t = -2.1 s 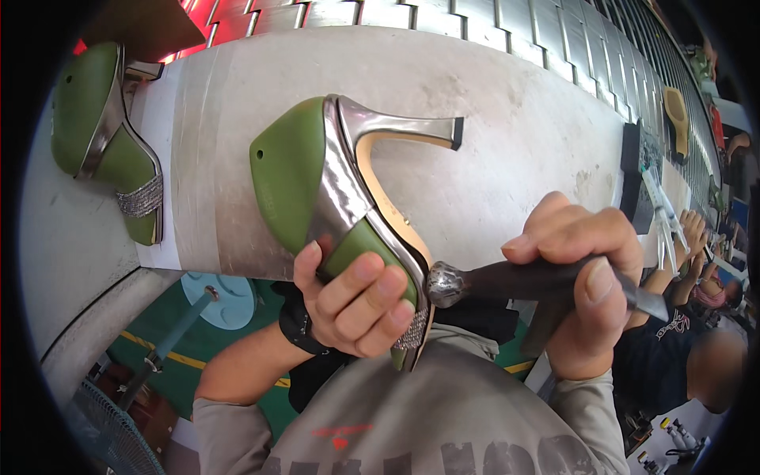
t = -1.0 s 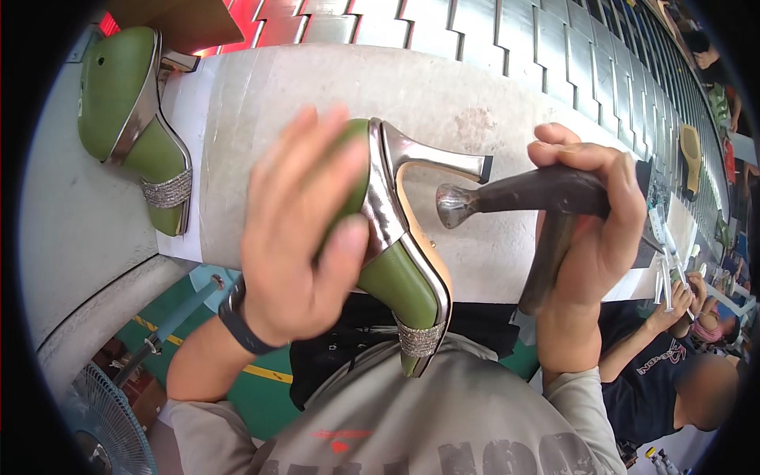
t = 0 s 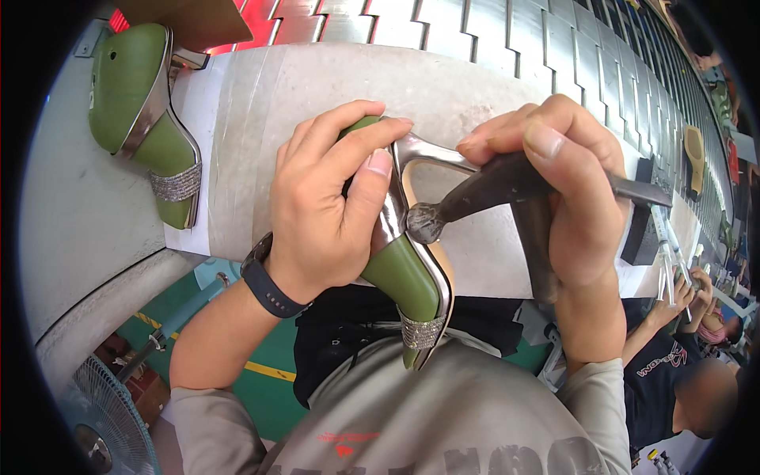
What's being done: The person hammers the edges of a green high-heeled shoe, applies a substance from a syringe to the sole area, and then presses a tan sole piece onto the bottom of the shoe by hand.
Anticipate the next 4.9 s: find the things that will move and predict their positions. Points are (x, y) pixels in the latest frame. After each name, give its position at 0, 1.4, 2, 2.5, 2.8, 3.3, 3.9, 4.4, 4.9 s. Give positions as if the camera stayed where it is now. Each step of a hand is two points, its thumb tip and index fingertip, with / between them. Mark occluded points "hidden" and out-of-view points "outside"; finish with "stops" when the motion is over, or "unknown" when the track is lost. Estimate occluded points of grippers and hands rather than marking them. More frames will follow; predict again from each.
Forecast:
green high-heeled shoe with silver straps: (389, 237) (371, 262) (432, 249) (442, 243) (455, 243) (441, 241) outside outside outside
green high-heeled shoe with silver straps: (145, 122) (145, 122) (145, 122) (145, 122) (145, 122) (145, 122) (145, 122) (145, 122) (169, 138)
dark cobbler's hammer: (522, 180) (588, 243) (508, 364) (491, 345) (482, 349) (563, 304) (568, 221) stops
left hand: (378, 156)/(398, 125) (380, 320)/(305, 298) (423, 298)/(429, 186) (419, 310)/(438, 185) (419, 316)/(440, 192) (430, 285)/(433, 175) outside (318, 36)/outside (156, 121)/(150, 103)
right hand: (546, 130)/(500, 151) (614, 227)/(593, 212) (482, 370)/(511, 327) (469, 364)/(489, 318) (461, 382)/(483, 329) (556, 269)/(571, 247) (571, 240)/(590, 219) (573, 243)/(591, 218) (576, 238)/(593, 213)

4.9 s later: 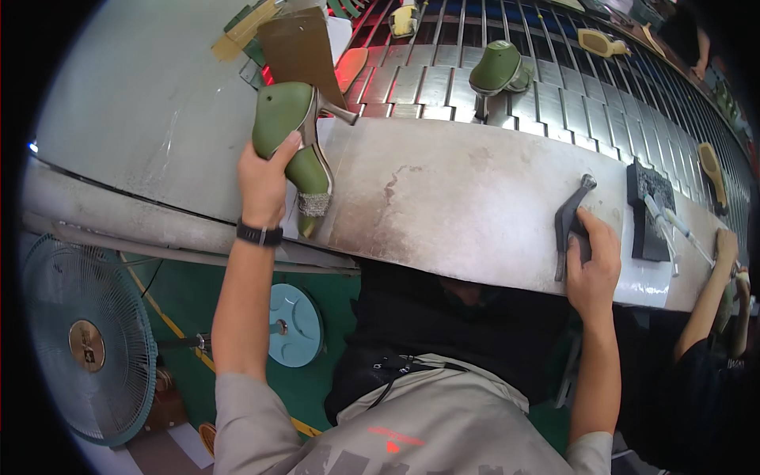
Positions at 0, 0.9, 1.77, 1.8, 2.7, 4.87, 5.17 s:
green high-heeled shoe with silver straps: (294, 148) (445, 331) (455, 332) (456, 332) (455, 332) (491, 71) (491, 71)
dark cobbler's hammer: (569, 222) (577, 337) (521, 373) (522, 374) (524, 366) (580, 220) (580, 220)
tan sole with silver heel: (349, 68) hidden hidden hidden hidden (460, 176) (457, 203)
green lasted shoe upper with silver straps: (405, 18) (405, 18) (405, 18) (405, 18) (405, 18) (405, 18) (438, 11)
left hand: (295, 130)/(288, 123) (431, 315)/(466, 309) (443, 316)/(471, 306) (444, 317)/(472, 308) (440, 314)/(466, 305) (460, 67)/(443, 40) (455, 29)/(411, 15)
right hand: (580, 240)/(584, 209) (546, 330)/(564, 302) (493, 377)/(502, 347) (493, 376)/(502, 347) (498, 365)/(508, 339) (511, 159)/(501, 153) (527, 173)/(510, 158)

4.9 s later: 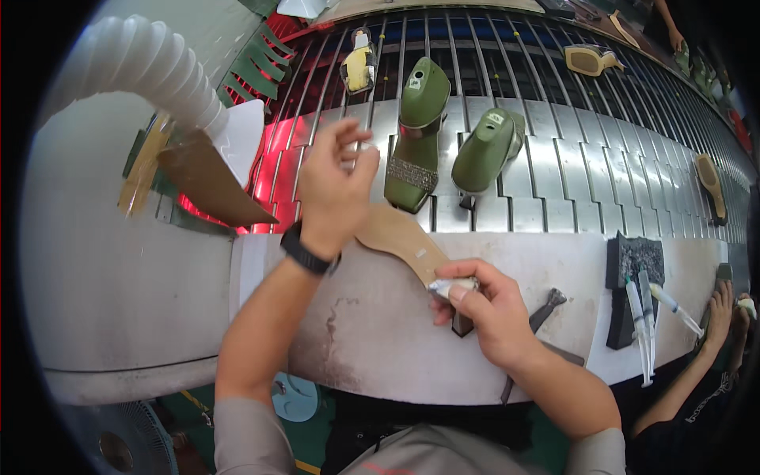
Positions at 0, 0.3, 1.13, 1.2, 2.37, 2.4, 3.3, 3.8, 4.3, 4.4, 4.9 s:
tan sole with silver heel: (416, 252) (420, 256) (439, 285) (445, 297) (434, 315) (431, 315) (464, 311) (464, 396) (375, 462) (374, 460) outside
green lasted shoe upper with silver straps: (357, 65) (368, 56) (340, 368) (328, 382) (336, 326) (334, 328) (346, 328) (321, 351) outside outside outside
left hand: (383, 162)/(359, 125) (390, 73)/(339, 65) (306, 397)/(278, 358) (292, 405)/(269, 370) (285, 244)/(359, 229) (283, 245)/(355, 234) (306, 274)/(362, 232) (297, 325)/(348, 245) (311, 456)/(334, 381) (284, 459)/(334, 410) outside/(358, 440)
right hand: (449, 287)/(439, 272) (467, 304)/(449, 283) (453, 333)/(454, 307) (453, 348)/(461, 317) (421, 330)/(425, 340) (420, 331)/(424, 344) (472, 370)/(475, 360) (465, 415)/(458, 397) outside/(367, 466) (371, 472)/(361, 462) outside/(362, 468)

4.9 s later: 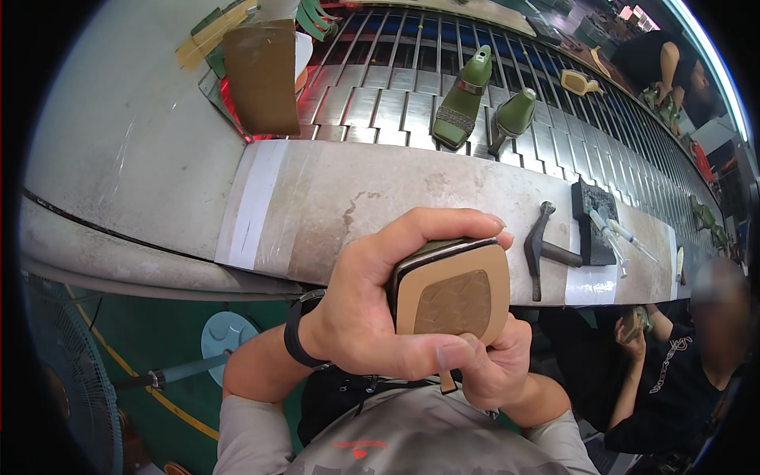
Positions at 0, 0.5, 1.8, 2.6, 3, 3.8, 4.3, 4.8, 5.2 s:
tan sole with silver heel: (452, 311) (454, 316) (505, 251) (508, 251) (498, 249) (364, 339) (402, 277) (398, 279) (421, 267)
green lasted shoe upper with silver straps: (427, 255) (434, 261) (448, 250) (454, 249) (444, 258) (382, 286) (398, 226) (402, 225) (418, 212)
left hand: (457, 372)/(480, 217) (464, 352)/(486, 231) (478, 143)/(516, 136) (481, 213)/(503, 133) (478, 229)/(497, 144) (347, 286)/(331, 265) (364, 280)/(353, 238) (381, 274)/(387, 257) (425, 215)/(415, 191)
right hand: (456, 333)/(431, 330) (454, 338)/(431, 340) (526, 237)/(479, 235) (527, 234)/(479, 239) (514, 256)/(476, 263) (381, 353)/(404, 352) (422, 281)/(431, 267) (420, 272)/(435, 261) (472, 243)/(468, 227)

